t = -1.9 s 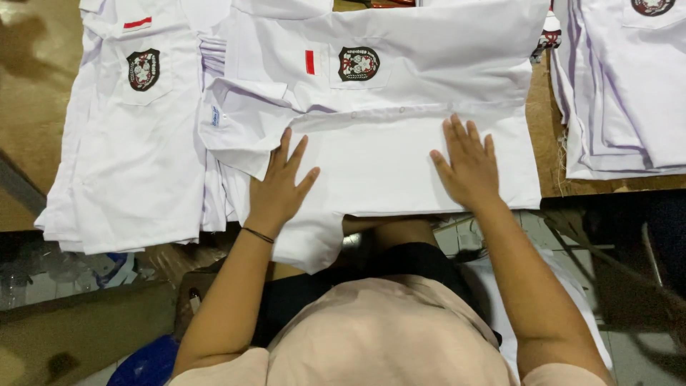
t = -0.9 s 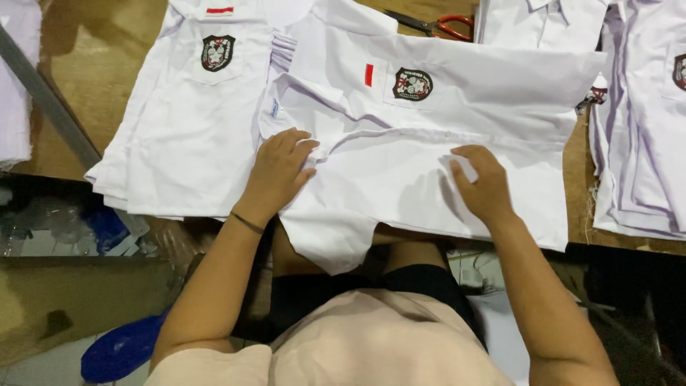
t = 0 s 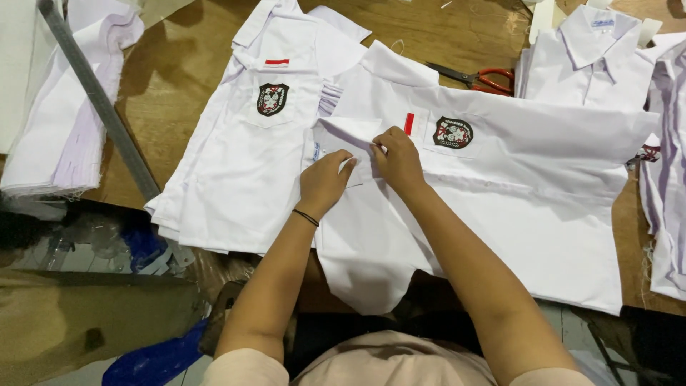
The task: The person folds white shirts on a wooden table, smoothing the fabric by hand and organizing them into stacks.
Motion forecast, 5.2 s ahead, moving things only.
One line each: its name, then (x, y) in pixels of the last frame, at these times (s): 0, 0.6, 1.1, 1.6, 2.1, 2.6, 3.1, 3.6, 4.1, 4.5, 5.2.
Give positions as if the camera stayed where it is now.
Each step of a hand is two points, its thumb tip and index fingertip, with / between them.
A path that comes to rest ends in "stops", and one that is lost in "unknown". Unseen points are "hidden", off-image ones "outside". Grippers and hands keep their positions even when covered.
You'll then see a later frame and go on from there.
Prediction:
white short-sleeved shirt with badge: (459, 183) (453, 185) (449, 183) (441, 183) stops
left hand: (353, 160)/(352, 160) (356, 162)/(352, 160) (352, 162)/(352, 156) (349, 159)/(352, 158) (349, 158)/(350, 171) (339, 150)/(339, 145) (356, 178)/(374, 148) (360, 187)/(366, 155) (356, 172)/(357, 151) (359, 167)/(356, 156) (361, 166)/(357, 157)
right hand: (373, 149)/(375, 147) (360, 165)/(366, 164) (362, 161)/(366, 162) (362, 170)/(366, 163) (359, 167)/(365, 163) (362, 160)/(366, 161) (364, 162)/(366, 168) (361, 160)/(364, 163) (365, 162)/(366, 161) stops

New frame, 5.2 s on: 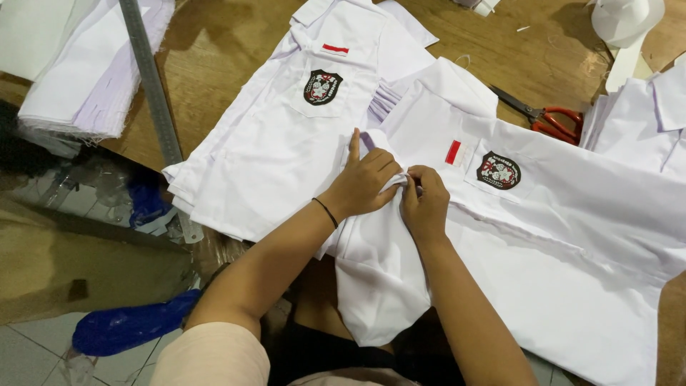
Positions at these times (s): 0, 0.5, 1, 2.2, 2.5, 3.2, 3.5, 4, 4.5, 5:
right hand: (407, 175)/(408, 177) (409, 178)/(407, 179) (404, 179)/(408, 178) (407, 178)/(407, 178) (404, 178)/(409, 174) (405, 178)/(408, 175) (402, 175)/(408, 176) (404, 178)/(416, 161) (402, 177)/(427, 162) (406, 178)/(421, 170)

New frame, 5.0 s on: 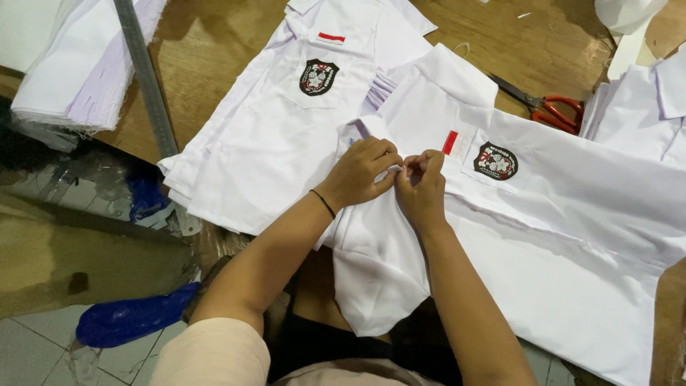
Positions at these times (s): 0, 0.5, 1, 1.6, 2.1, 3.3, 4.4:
left hand: (396, 169)/(399, 164) (394, 175)/(380, 165) (386, 168)/(382, 173) (385, 168)/(375, 181) (376, 168)/(381, 164) (374, 118)/(370, 123) (352, 171)/(348, 178)
right hand: (404, 169)/(419, 160) (403, 169)/(421, 154) (399, 171)/(394, 160) (394, 170)/(389, 167) (393, 172)/(391, 164) (388, 180)/(381, 171) (386, 180)/(381, 168)

